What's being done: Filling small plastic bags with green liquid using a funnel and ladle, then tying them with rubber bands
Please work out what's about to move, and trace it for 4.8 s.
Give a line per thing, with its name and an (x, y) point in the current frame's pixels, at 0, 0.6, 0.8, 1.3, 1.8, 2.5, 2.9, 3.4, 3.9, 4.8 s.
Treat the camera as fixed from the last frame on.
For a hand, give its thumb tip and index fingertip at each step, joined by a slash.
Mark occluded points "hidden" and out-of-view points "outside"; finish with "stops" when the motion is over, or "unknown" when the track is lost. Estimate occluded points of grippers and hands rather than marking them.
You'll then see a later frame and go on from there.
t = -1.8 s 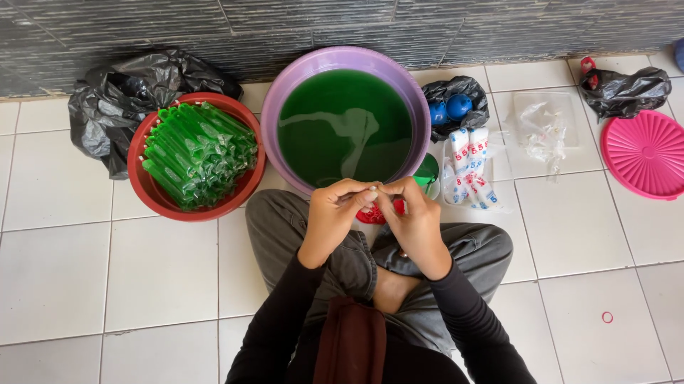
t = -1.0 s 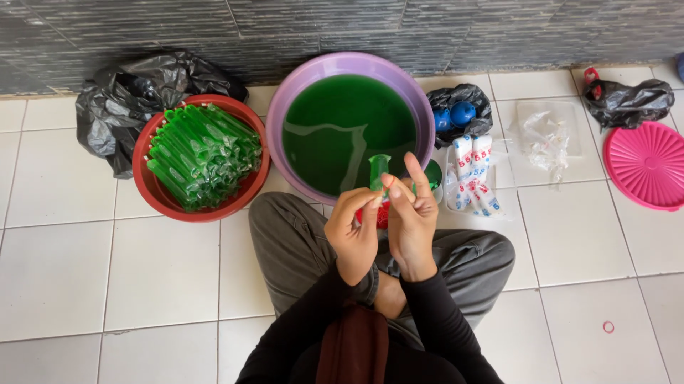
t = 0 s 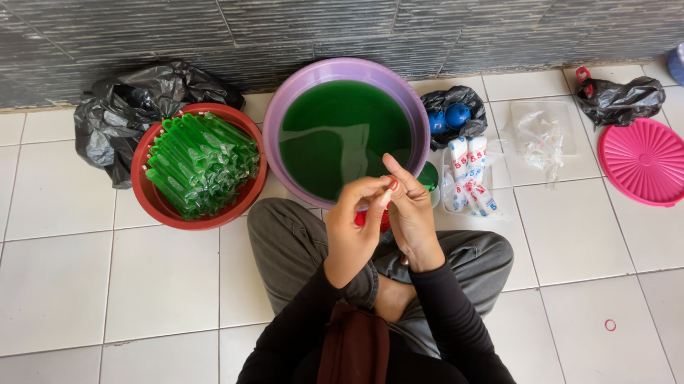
small plastic bag of green liquid: (371, 195) (383, 208) (389, 210) (381, 218) (317, 207) (211, 120) (212, 119) hidden hidden hidden
red rubber band: (393, 186) (382, 197) (382, 199) (383, 204) (300, 183) (192, 100) (180, 99) hidden hidden hidden
left hand: (384, 192)/(383, 177) (381, 197)/(362, 172) (383, 200)/(367, 170) (377, 203)/(366, 175) (293, 183)/(284, 172) (224, 140)/(218, 138) (237, 143)/(234, 141) (364, 196)/(365, 185) (453, 218)/(452, 211) (466, 207)/(466, 202)
right hand: (389, 181)/(389, 158) (387, 191)/(385, 183) (393, 193)/(383, 196) (397, 200)/(387, 173) (337, 209)/(323, 192) (231, 140)/(227, 125) (247, 138)/(235, 126) (384, 217)/(380, 209) (480, 211)/(478, 202) (487, 170)/(491, 173)

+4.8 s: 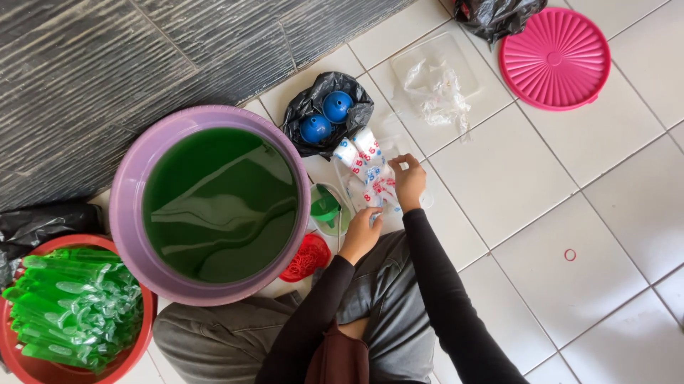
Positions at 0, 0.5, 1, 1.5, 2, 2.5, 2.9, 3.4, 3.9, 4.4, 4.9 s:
small clear plastic bag: (411, 176) (338, 241) (268, 315) (259, 332) (264, 325) (272, 316) (262, 336) (252, 357) hidden hidden hidden
green plastic funnel: (324, 204) (324, 204) (322, 211) (320, 238) (320, 250) (294, 284) (285, 312) (267, 329) (245, 345) (217, 336) (223, 332)
metal ladle with brown handle: (340, 227) (340, 227) (340, 227) (340, 227) (340, 227) (340, 227) (340, 227) (340, 227) (340, 227) (337, 231) (285, 200)
left hand: (381, 218)/(381, 210) (327, 228)/(330, 220) (262, 311)/(264, 297) (261, 338)/(258, 326) (272, 307)/(270, 311) (266, 320)/(264, 311) (258, 333)/(255, 327) (254, 348)/(252, 337) (258, 343)/(219, 322) (229, 352)/(185, 331) (235, 347)/(197, 327)
right hand: (389, 162)/(394, 164) (333, 246)/(337, 243) (333, 227)/(330, 223) (331, 244)/(335, 241) (332, 255)/(337, 253) (320, 303)/(326, 296) (315, 330)/(320, 327) (299, 341)/(298, 338) (262, 373)/(260, 366) (335, 264)/(349, 265) (307, 253)/(314, 237)

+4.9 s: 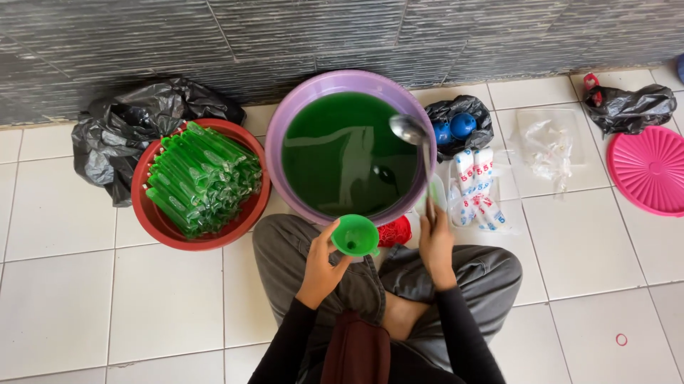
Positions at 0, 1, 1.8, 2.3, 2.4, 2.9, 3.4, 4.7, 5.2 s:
small clear plastic bag: hidden hidden (365, 209) (362, 215) (362, 217) (357, 226) (355, 240) (372, 220) (371, 219)
green plastic funnel: (354, 236) (353, 200) (355, 170) (352, 170) (352, 172) (345, 191) (358, 204) (367, 170) (366, 169)
metal ladle with brown handle: (425, 166) (390, 174) (405, 210) (416, 179) (409, 181) (401, 193) (415, 184) (437, 209) (440, 211)
left hand: (351, 255)/(333, 224) (356, 217)/(329, 186) (359, 191)/(328, 158) (349, 192)/(321, 157) (345, 190)/(324, 159) (350, 218)/(309, 169) (363, 225)/(339, 182) (376, 190)/(352, 151) (376, 187)/(349, 149)
right hand: (424, 214)/(433, 206) (429, 185)/(419, 182) (425, 258)/(429, 230) (417, 214)/(424, 194) (412, 213)/(416, 194) (416, 206)/(413, 199) (445, 200)/(435, 191) (471, 218)/(453, 200) (474, 228)/(461, 202)

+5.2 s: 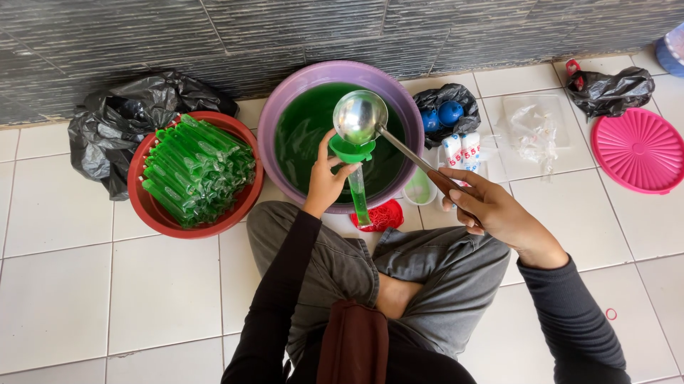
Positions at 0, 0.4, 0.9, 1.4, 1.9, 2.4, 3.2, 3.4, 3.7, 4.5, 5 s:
small clear plastic bag: (358, 196) (358, 197) (356, 195) (338, 207) (350, 209) hidden hidden hidden (398, 195) (392, 203) (386, 206)
green plastic funnel: (352, 147) (352, 148) (347, 148) (328, 162) (348, 174) (387, 193) (402, 202) (407, 194) (432, 178) (415, 185) (415, 185)
metal ladle with brown handle: (404, 151) (404, 150) (401, 151) (391, 168) (442, 176) (417, 207) (404, 224) stops
left hand: (361, 165)/(335, 128) (360, 166)/(335, 129) (358, 165)/(329, 128) (340, 177)/(308, 147) (350, 184)/(327, 154) (378, 194)/(373, 166) (390, 200)/(392, 175) (390, 201)/(385, 212) (403, 192)/(399, 186) (408, 191)/(403, 187) (398, 194)/(397, 177)
right hand: (453, 194)/(441, 172) (457, 193)/(442, 172) (453, 193)/(438, 176) (402, 204)/(406, 188) (428, 221)/(443, 203) (416, 231)/(419, 229) (424, 188)/(427, 192) (427, 180)/(430, 183) (453, 178)/(447, 182) (405, 188)/(403, 178) (389, 184)/(391, 179)

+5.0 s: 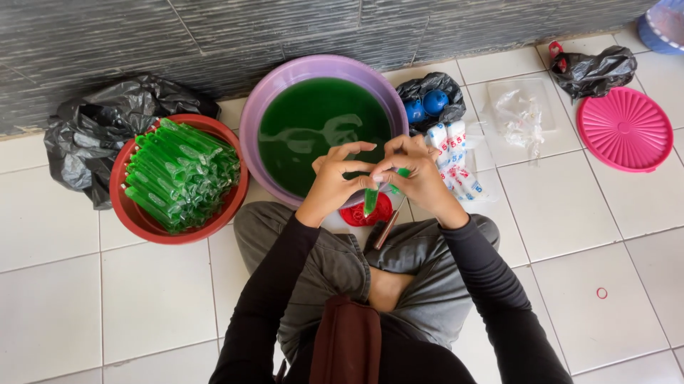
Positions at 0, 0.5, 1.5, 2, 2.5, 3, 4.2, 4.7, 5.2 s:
small clear plastic bag: (371, 198) (371, 207) (358, 215) (370, 224) (361, 197) (419, 235) (406, 190) (377, 156) (370, 172)
red rubber band: hidden hidden (381, 206) (384, 215) (394, 193) (413, 204) hidden (369, 179) (357, 185)
left hand: (381, 186)/(380, 169) (382, 195)/(367, 194) (368, 214)/(356, 216) (384, 235)/(377, 233) (371, 179)/(366, 185) (465, 212)/(454, 209) (437, 178)/(427, 175) (387, 166)/(375, 166) (374, 191)/(371, 172)
right hand: (373, 177)/(375, 172) (367, 185)/(367, 183) (380, 207)/(382, 205) (393, 205)/(387, 211) (505, 218)/(495, 230) (361, 211)/(349, 215) (360, 247)/(347, 252) (363, 200)/(355, 185) (350, 210)/(367, 191)

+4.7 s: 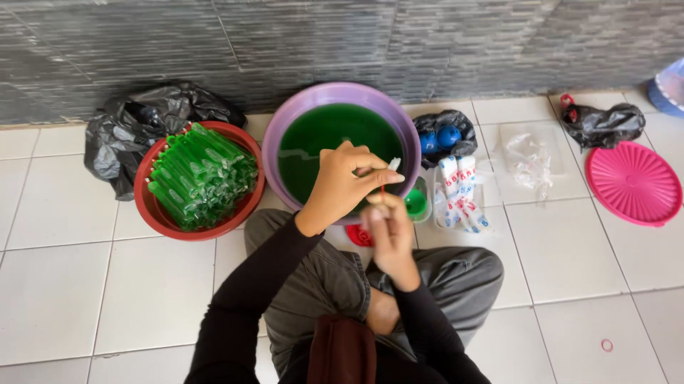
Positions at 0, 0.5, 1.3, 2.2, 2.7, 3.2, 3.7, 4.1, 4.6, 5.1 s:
small clear plastic bag: (392, 167) (383, 187) (365, 215) (366, 205) (368, 221) (370, 205) (361, 190) (379, 194) (367, 194) (374, 203)
red rubber band: (383, 190) (370, 197) (356, 205) hidden hidden (367, 201) (374, 192) (381, 191) (371, 186) (371, 190)
left hand: (401, 177)/(389, 177) (386, 203)/(385, 184) (347, 188)/(355, 192) (368, 198)/(365, 200) (367, 207)/(368, 203) (356, 194)/(365, 197) (366, 198)/(379, 204) (371, 197)/(379, 195) (365, 191)/(349, 172) (373, 192)/(358, 161)
right hand: (374, 210)/(368, 195) (359, 224)/(377, 207) (393, 213)/(384, 222) (369, 210)/(371, 208) (369, 206)/(359, 204) (386, 203)/(397, 192) (374, 193)/(381, 173) (382, 192)/(386, 174) (377, 196)/(382, 178) (378, 188)/(378, 182)

